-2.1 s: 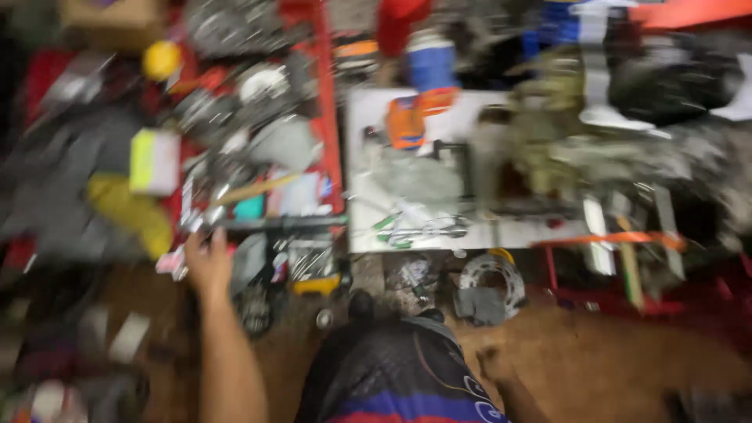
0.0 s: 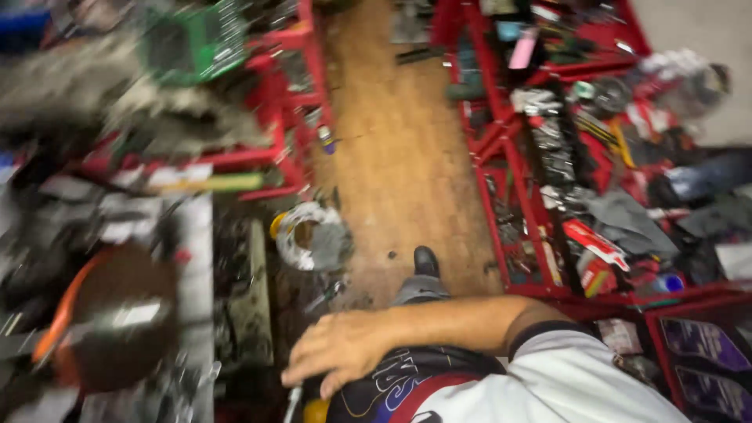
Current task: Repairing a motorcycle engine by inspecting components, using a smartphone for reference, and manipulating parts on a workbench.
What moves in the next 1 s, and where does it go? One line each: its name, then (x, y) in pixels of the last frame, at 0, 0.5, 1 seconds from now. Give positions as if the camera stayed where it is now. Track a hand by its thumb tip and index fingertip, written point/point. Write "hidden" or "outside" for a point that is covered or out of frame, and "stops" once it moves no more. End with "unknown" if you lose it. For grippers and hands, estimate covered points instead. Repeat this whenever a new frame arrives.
right hand: (326, 392)/(289, 371) (484, 196)/(477, 187) (521, 62)/(519, 51)

